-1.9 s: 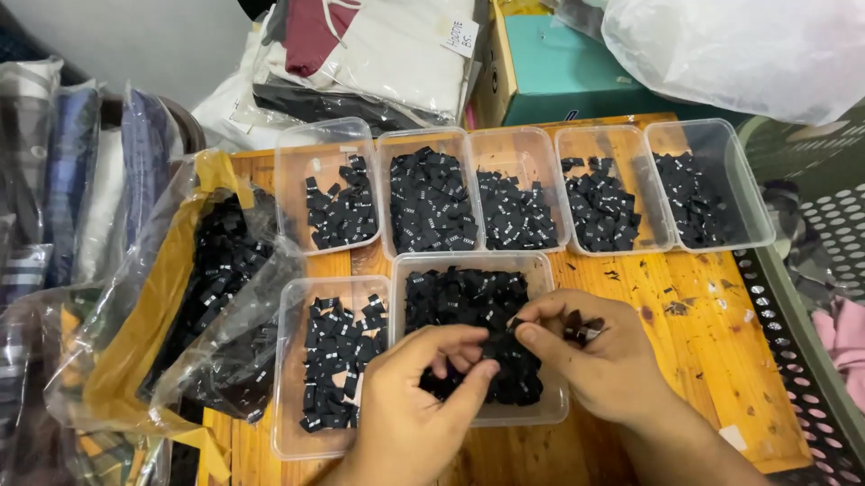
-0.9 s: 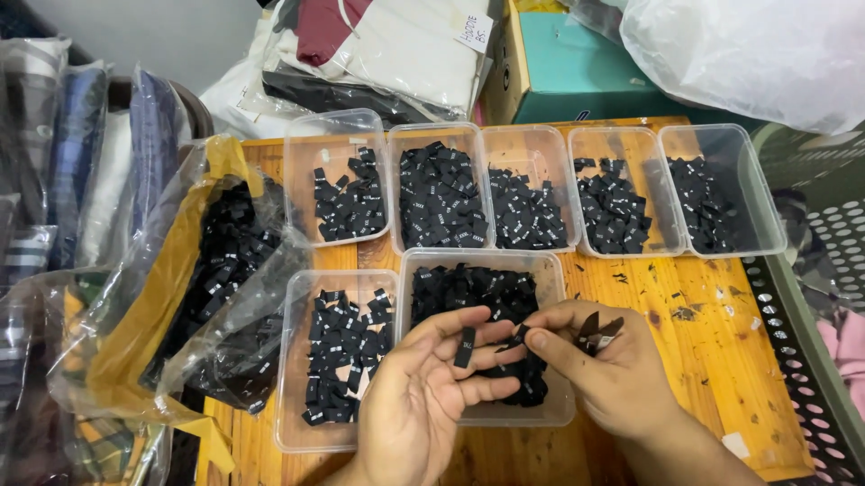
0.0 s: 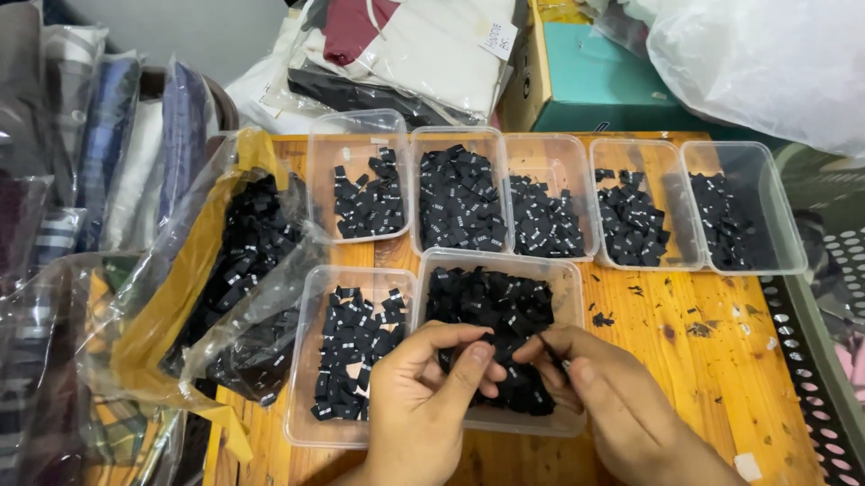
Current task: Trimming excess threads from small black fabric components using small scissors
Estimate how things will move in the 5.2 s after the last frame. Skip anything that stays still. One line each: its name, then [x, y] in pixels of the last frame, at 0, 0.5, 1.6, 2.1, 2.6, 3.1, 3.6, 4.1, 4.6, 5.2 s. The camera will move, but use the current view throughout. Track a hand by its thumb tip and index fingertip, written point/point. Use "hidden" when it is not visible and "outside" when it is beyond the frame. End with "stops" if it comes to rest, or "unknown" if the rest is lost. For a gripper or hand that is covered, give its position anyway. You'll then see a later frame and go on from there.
small thread snips: [558, 360] [530, 360] [523, 368] [524, 370] [523, 370] [526, 371] [525, 372] [525, 370] [552, 333] [545, 339]
small black fabric size label: [487, 339] [486, 345] [483, 350] [481, 350] [482, 351] [486, 354] [487, 354] [487, 354] [491, 346] [502, 349]
small black fabric size label: [447, 359] [448, 362] [442, 366] [443, 368] [443, 369] [448, 372] [447, 373] [446, 372] [460, 375] [466, 374]
left hand: [484, 348]/[487, 336] [485, 353]/[485, 347] [481, 358]/[483, 354] [481, 356]/[483, 356] [479, 358]/[481, 355] [489, 360]/[488, 367] [487, 362]/[488, 368] [488, 365]/[488, 365] [456, 349]/[491, 334] [446, 358]/[489, 340]
right hand: [577, 362]/[522, 365] [544, 377]/[524, 349] [528, 384]/[509, 356] [524, 387]/[508, 355] [523, 387]/[510, 355] [525, 393]/[510, 353] [524, 392]/[513, 356] [522, 386]/[511, 357] [568, 350]/[542, 318] [525, 350]/[517, 333]

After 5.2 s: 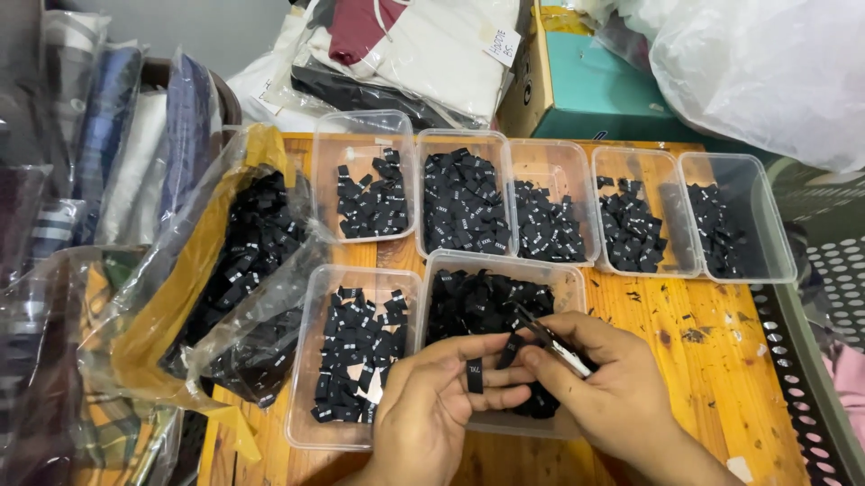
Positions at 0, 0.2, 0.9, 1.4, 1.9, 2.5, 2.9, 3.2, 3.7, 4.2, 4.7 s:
small thread snips: [551, 342] [550, 339] [501, 238] [443, 207] [558, 318] [562, 326] [567, 334] [571, 339] [562, 349] [574, 342] [657, 251]
small black fabric size label: [510, 351] [509, 351] [463, 235] hidden hidden hidden hidden hidden hidden hidden hidden
small black fabric size label: [474, 375] [471, 377] [407, 322] [417, 302] [504, 345] [512, 359] [484, 322] [495, 324] [492, 338] [516, 327] hidden
left hand: [456, 359]/[498, 341] [452, 363]/[500, 341] [415, 324]/[430, 295] [424, 319]/[407, 273] [505, 372]/[498, 323] [498, 371]/[518, 370] [465, 362]/[493, 331] [478, 366]/[505, 332] [484, 374]/[463, 302] [499, 382]/[498, 316] [357, 409]/[345, 368]
right hand: [531, 352]/[523, 335] [532, 349]/[526, 329] [467, 246]/[474, 243] [419, 217]/[420, 195] [519, 334]/[524, 343] [525, 339]/[525, 351] [531, 351]/[521, 343] [526, 351]/[522, 349] [520, 358]/[521, 366] [527, 345]/[533, 350] [627, 245]/[624, 253]

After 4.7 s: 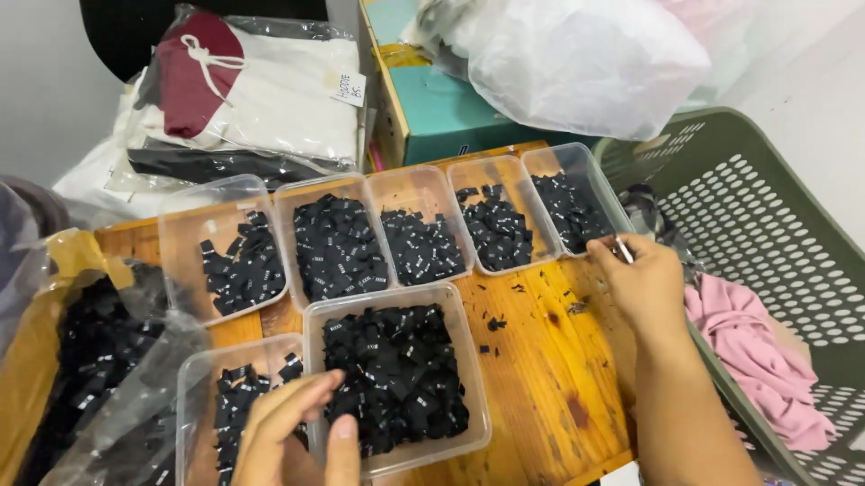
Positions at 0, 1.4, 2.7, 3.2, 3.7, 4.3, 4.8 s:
small thread snips: [620, 248] [445, 361] [544, 350] [552, 349] [550, 348] [543, 361] [540, 368]
left hand: [344, 412]/[331, 374] [316, 357]/[314, 332] [469, 378]/[466, 357] [438, 379]/[473, 376] [466, 385]/[484, 379] [458, 378]/[461, 364] [474, 389]/[474, 376]
right hand: [593, 244]/[591, 252] [454, 371]/[441, 352] [489, 360]/[488, 363] [495, 366]/[495, 368] [494, 370]/[494, 370] [489, 359]/[488, 363] [487, 364]/[485, 368]

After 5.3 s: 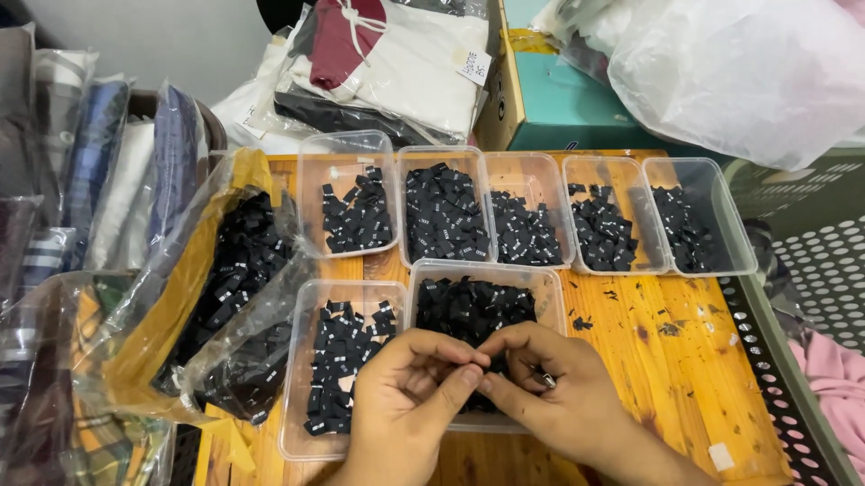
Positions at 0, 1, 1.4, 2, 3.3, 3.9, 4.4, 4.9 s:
small thread snips: [542, 375] [555, 368] [532, 359] [494, 369] [489, 369] [489, 373] [488, 372] [512, 345]
small black fabric size label: [482, 367] [485, 361] [458, 349] [452, 353] [454, 355] [456, 357] [454, 358] [470, 349]
left hand: [473, 369]/[466, 361] [483, 369]/[486, 346] [452, 350]/[453, 348] [448, 359]/[449, 356] [452, 363]/[450, 358] [455, 368]/[454, 365] [456, 368]/[452, 365] [467, 364]/[470, 338]
right hand: [477, 378]/[482, 363] [496, 367]/[499, 370] [543, 349]/[492, 353] [496, 383]/[476, 371] [486, 382]/[466, 372] [485, 387]/[464, 379] [487, 388]/[469, 376] [517, 356]/[495, 344]

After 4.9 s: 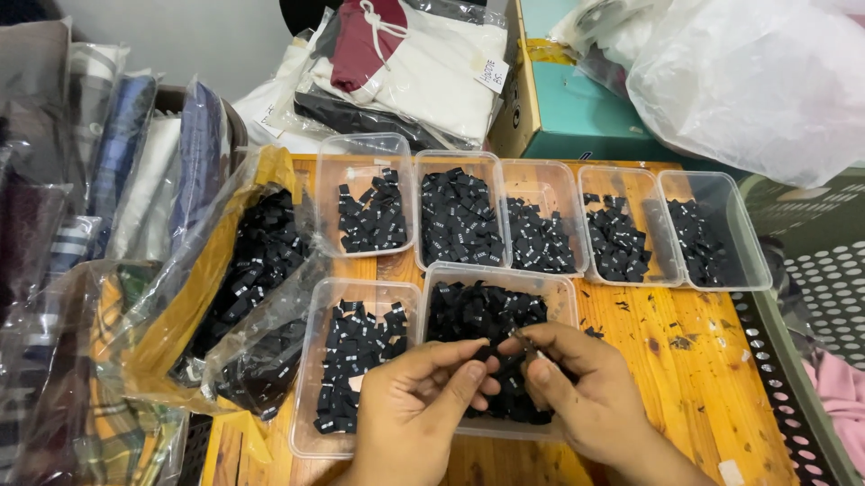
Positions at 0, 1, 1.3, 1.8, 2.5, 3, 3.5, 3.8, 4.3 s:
small thread snips: [528, 351] [613, 253] [611, 254] [538, 328] [505, 317] [568, 358] [549, 349] [534, 357] [492, 366]
small black fabric size label: hidden hidden hidden hidden hidden [498, 356] [472, 358] [474, 357] [457, 353]
left hand: [483, 369]/[487, 342] [455, 356]/[465, 342] [452, 358]/[463, 343] [416, 348]/[422, 338] [402, 347]/[404, 337] [482, 371]/[487, 337] [464, 368]/[460, 349] [470, 371]/[463, 349] [456, 365]/[446, 344]
right hand: [534, 363]/[510, 350] [584, 258]/[579, 256] [584, 256]/[579, 249] [542, 342]/[531, 313] [521, 318]/[505, 312] [512, 358]/[514, 348] [528, 350]/[509, 322] [526, 363]/[501, 348] [506, 378]/[488, 383]

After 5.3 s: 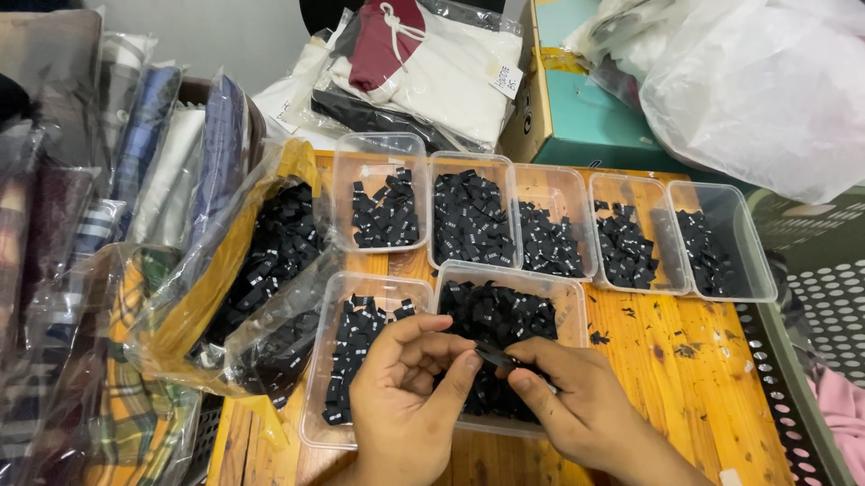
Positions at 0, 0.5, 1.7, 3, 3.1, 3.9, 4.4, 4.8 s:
small thread snips: [512, 363] [513, 364] [514, 362] [565, 348] [574, 328] [566, 331] [588, 348] [595, 333]
small black fabric size label: hidden hidden hidden hidden hidden [501, 335] [502, 354] [482, 360]
left hand: [475, 356]/[449, 323] [475, 358]/[451, 325] [481, 360]/[456, 333] [481, 364]/[483, 325] [447, 345]/[449, 315] [445, 349]/[441, 322] [496, 358]/[500, 342] [472, 355]/[462, 315]
right hand: [515, 375]/[501, 369] [515, 374]/[502, 373] [518, 374]/[506, 367] [520, 355]/[528, 357] [541, 343]/[548, 350] [507, 341]/[545, 344] [509, 366]/[574, 369] [523, 352]/[577, 357]

